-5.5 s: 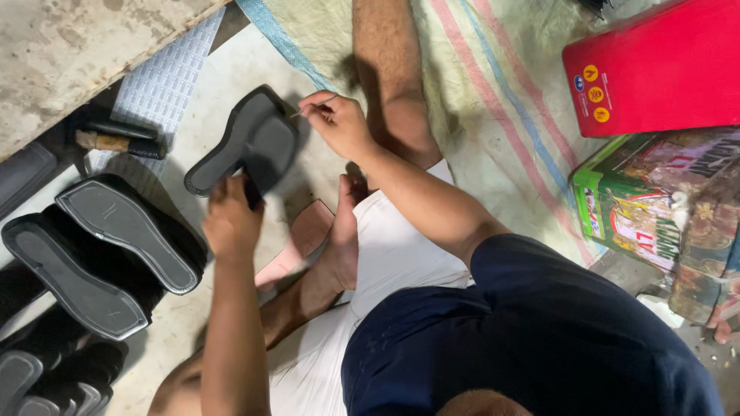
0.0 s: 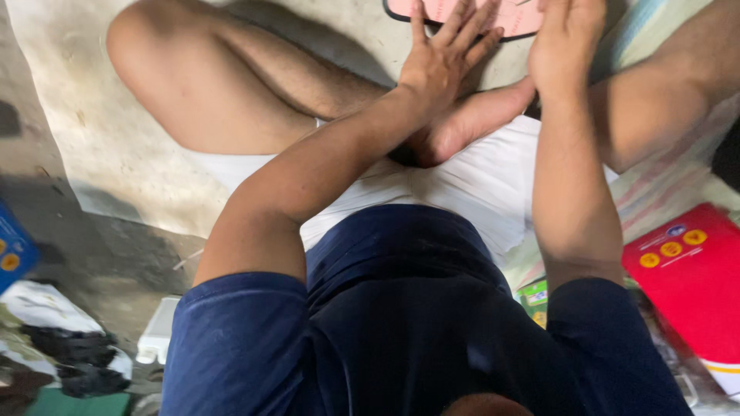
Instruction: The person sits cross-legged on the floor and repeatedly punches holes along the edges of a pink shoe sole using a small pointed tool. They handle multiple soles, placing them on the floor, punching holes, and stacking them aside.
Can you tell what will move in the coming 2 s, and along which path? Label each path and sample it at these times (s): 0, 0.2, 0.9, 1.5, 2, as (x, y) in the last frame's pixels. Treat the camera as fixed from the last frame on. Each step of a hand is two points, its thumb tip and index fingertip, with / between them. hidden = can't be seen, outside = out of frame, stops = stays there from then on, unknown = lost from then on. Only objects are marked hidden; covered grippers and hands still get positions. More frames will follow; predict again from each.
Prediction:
pink insole template: (474, 14) outside outside outside outside
left hand: (461, 73)/(502, 24) (451, 77)/(476, 34) (448, 69)/(461, 28) (449, 72)/(465, 29) (459, 67)/(499, 22)
right hand: outside/(550, 5) outside outside outside outside

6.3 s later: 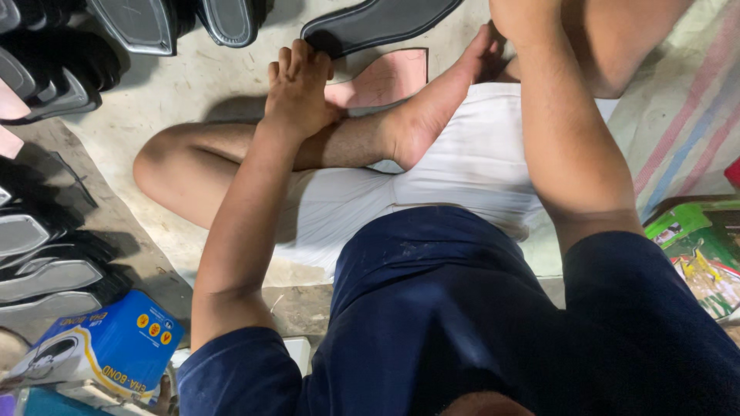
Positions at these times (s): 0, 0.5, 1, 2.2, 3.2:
pink insole template: (379, 81) (379, 81) (379, 81) (379, 81) (415, 48)
black shoe sole: (382, 21) (408, 11) outside hidden hidden
left hand: (331, 101)/(329, 67) (386, 46)/outside (364, 55)/outside (401, 66)/(397, 17) (402, 62)/(396, 53)

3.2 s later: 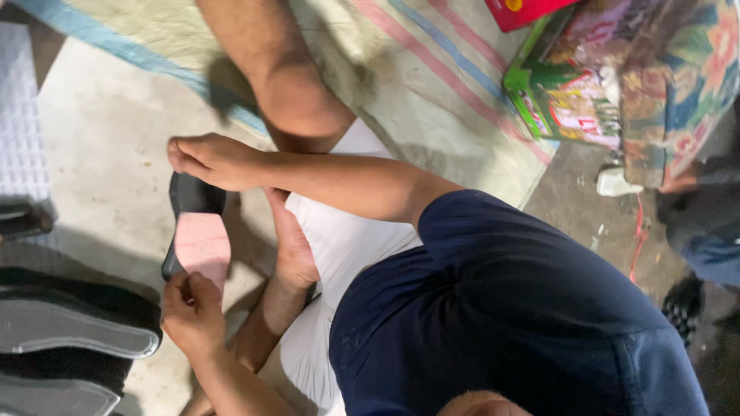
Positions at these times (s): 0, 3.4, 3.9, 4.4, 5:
pink insole template: (202, 252) (169, 237) (163, 242) (168, 235) (162, 181)
left hand: (197, 276)/(191, 274) (157, 275)/(126, 287) (225, 216)/(173, 204) (214, 220)/(179, 207) (212, 212)/(196, 205)

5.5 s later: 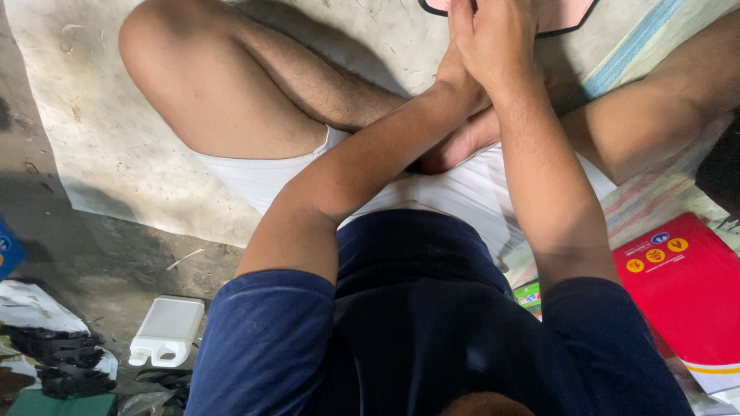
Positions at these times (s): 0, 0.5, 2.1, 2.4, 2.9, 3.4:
pink insole template: (543, 14) (538, 12) (507, 23) stops
left hand: (501, 62)/(500, 35) (499, 76)/(500, 36) (517, 93)/(543, 42) stops

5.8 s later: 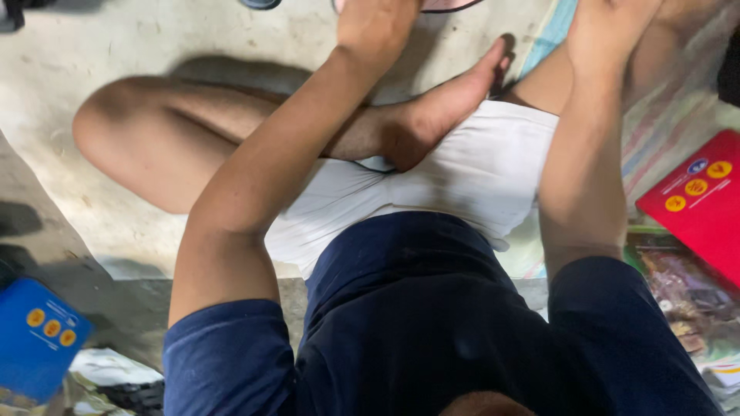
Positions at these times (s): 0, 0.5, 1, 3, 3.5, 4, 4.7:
pink insole template: (430, 3) (401, 55) (401, 55) (401, 55) (401, 55) (370, 49) outside
black shoe sole: (439, 10) outside outside hidden hidden hidden hidden
bunch of pink insoles: hidden hidden hidden hidden hidden outside (54, 202)
left hand: (399, 10)/(404, 1) (396, 42)/outside (407, 13)/outside unknown
right hand: outside outside outside outside (393, 17)/(392, 9) (357, 109)/(336, 70) unknown

